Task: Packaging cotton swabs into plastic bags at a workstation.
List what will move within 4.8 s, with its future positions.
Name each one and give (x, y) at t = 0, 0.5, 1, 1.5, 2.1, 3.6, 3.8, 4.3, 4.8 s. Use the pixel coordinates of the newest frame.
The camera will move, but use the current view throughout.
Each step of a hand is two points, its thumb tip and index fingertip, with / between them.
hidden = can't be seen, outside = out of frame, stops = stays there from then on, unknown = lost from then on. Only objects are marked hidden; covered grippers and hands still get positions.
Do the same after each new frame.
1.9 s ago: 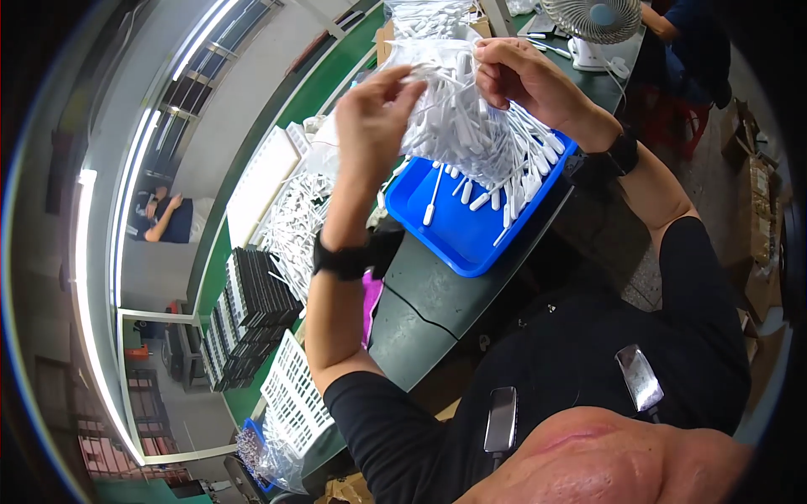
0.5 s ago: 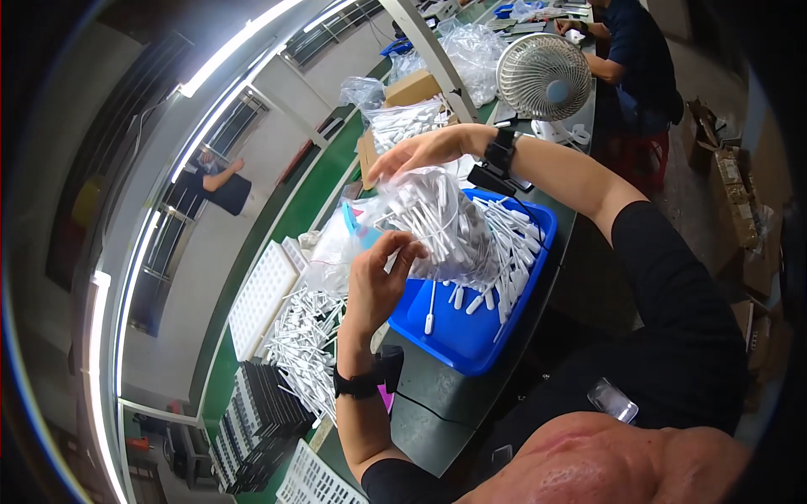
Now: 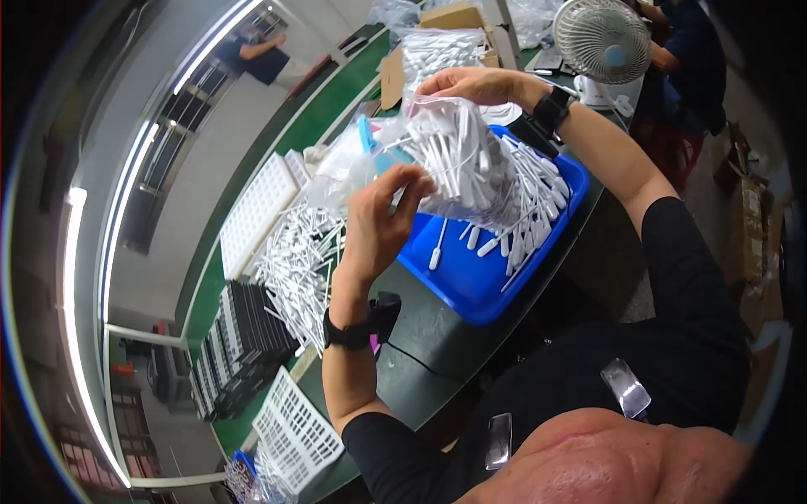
clear zip bag of white swabs: (454, 159) (424, 134) (436, 165) (430, 161) (436, 161) (446, 156) (446, 155) (461, 156) (466, 158)
left hand: (422, 184)/(420, 181) (348, 138)/(349, 139) (399, 126)/(394, 133) (368, 151)/(357, 160) (376, 164)/(363, 173) (390, 154)/(387, 149) (397, 138)/(382, 132) (448, 97)/(426, 85) (442, 90)/(429, 85)
right hand: (424, 102)/(411, 110) (450, 31)/(435, 33) (432, 69)/(418, 74) (434, 66)/(420, 71) (442, 70)/(429, 76) (479, 60)/(465, 67) (471, 61)/(458, 69) (479, 67)/(464, 71) (476, 77)/(464, 75)

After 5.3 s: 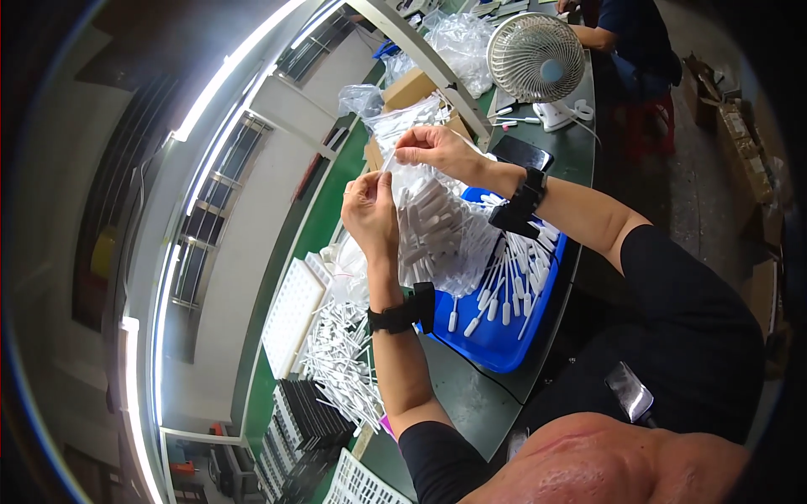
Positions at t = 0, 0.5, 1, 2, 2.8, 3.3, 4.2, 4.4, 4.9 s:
left hand: (388, 171)/(382, 173) (385, 159)/(382, 159) (393, 150)/(389, 151) (388, 167)/(385, 169) (389, 183)/(383, 188) (388, 197)/(387, 198) (390, 211)/(380, 217) (386, 210)/(374, 217) (388, 212)/(379, 221)
right hand: (401, 151)/(394, 150) (401, 142)/(395, 144) (397, 147)/(397, 146) (397, 157)/(393, 161) (394, 157)/(395, 159) (397, 169)/(393, 155) (401, 182)/(399, 175) (405, 185)/(402, 179) (394, 192)/(392, 185)

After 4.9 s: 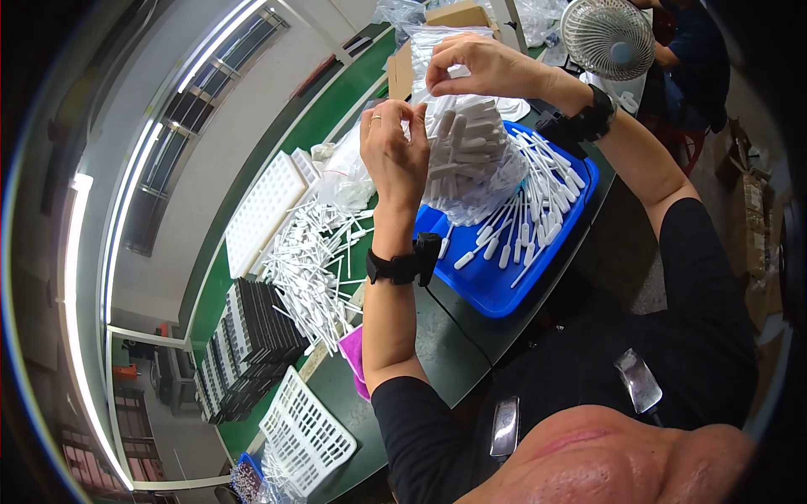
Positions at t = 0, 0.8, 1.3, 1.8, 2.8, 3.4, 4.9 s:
clear zip bag of white swabs: (467, 154) (464, 151) (475, 155) (462, 163) (448, 164) (438, 175) (437, 186)
left hand: (422, 110)/(410, 118) (421, 117)/(407, 122) (430, 100)/(422, 94) (403, 137)/(398, 137) (359, 181)/(357, 186) (357, 172)/(360, 170) (362, 174)/(364, 165)
right hand: (436, 92)/(434, 86) (446, 89)/(446, 81) (440, 98)/(443, 91) (445, 102)/(448, 95) (472, 83)/(471, 75) (389, 145)/(379, 113) (381, 163)/(384, 150)

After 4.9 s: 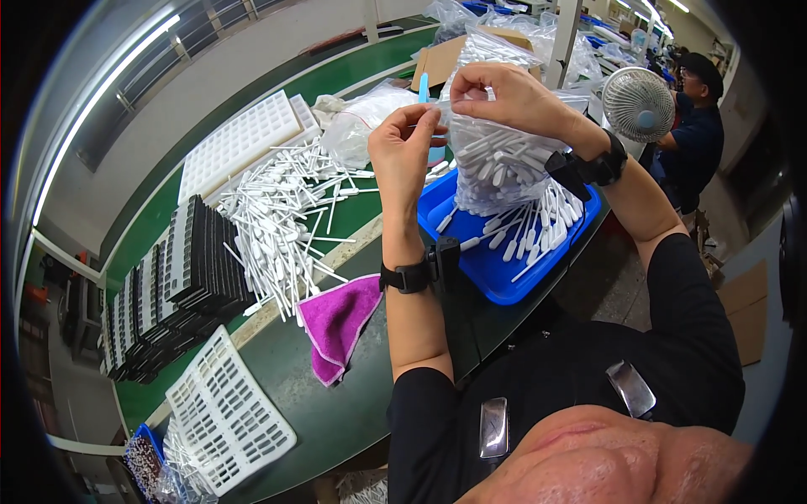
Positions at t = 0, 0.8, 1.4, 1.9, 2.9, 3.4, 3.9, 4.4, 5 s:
clear zip bag of white swabs: (501, 152) (502, 151) (509, 143) (529, 142) (521, 124) (519, 123) (520, 121) (526, 125) (531, 129)
left hand: (431, 112)/(431, 106) (421, 107)/(426, 108) (411, 110)/(414, 112) (529, 106)/(532, 88) (503, 68)/(500, 63) (507, 67)/(500, 65) (511, 67)/(506, 66) (537, 69)/(527, 64) (544, 65)/(534, 65)
right hand: (459, 108)/(461, 100) (476, 105)/(483, 95) (551, 89)/(554, 82) (540, 81)/(545, 76) (547, 73)/(542, 72) (543, 73)/(539, 69) (546, 69)/(537, 62) stops

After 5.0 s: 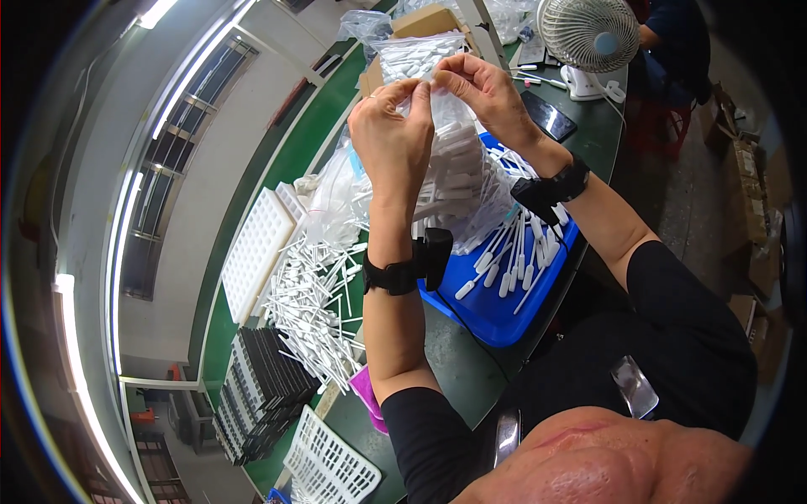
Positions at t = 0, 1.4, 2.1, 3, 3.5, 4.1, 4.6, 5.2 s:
clear zip bag of white swabs: (455, 171) (453, 173) (461, 178) (455, 187) (449, 190) (441, 197) stops
left hand: (428, 87)/(423, 89) (423, 101)/(415, 101) (432, 100)/(421, 100) (412, 137)/(402, 134) (401, 169)/(394, 165) (371, 212)/(362, 209) (401, 207)/(377, 205) (390, 207)/(372, 206)
right hand: (441, 82)/(429, 75) (436, 89)/(429, 83) (439, 92)/(428, 88) (430, 115)/(425, 110) (438, 111)/(431, 107) (452, 100)/(442, 101) (456, 96)/(445, 102) (460, 95)/(451, 103)

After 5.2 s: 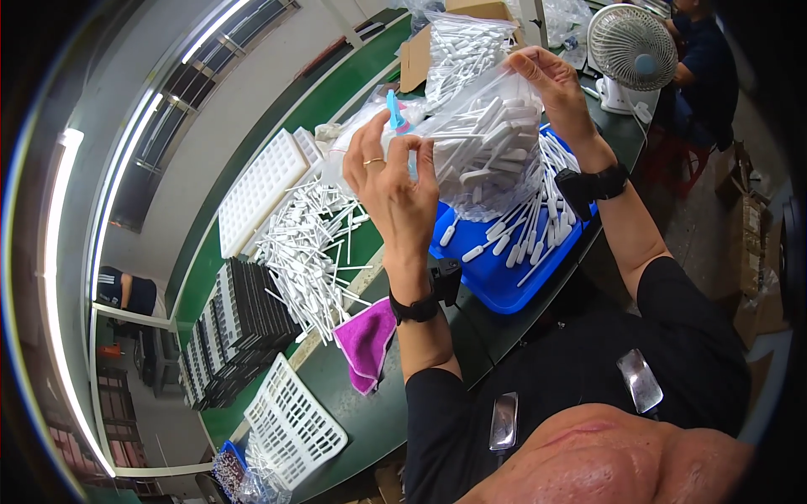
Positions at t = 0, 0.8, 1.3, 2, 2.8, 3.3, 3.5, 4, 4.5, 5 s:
clear zip bag of white swabs: (484, 146) (479, 159) (491, 165) (497, 172) (473, 172) (468, 174) (464, 176) (469, 171) stops
left hand: (430, 144)/(415, 139) (416, 144)/(411, 142) (427, 153)/(425, 143) (444, 148)/(442, 141) (389, 170)/(379, 165) (387, 154)/(384, 155) (374, 159)/(371, 165) (402, 158)/(395, 150) (391, 154)/(386, 149) (413, 155)/(408, 142)
right hand: (518, 63)/(506, 69) (457, 112)/(459, 105) (461, 134)/(466, 131) (459, 142)/(464, 137) (471, 112)/(474, 110) (451, 129)/(453, 123) (440, 139)/(440, 130) (447, 117)/(452, 111) (435, 133)/(437, 124) (435, 139)/(439, 133)

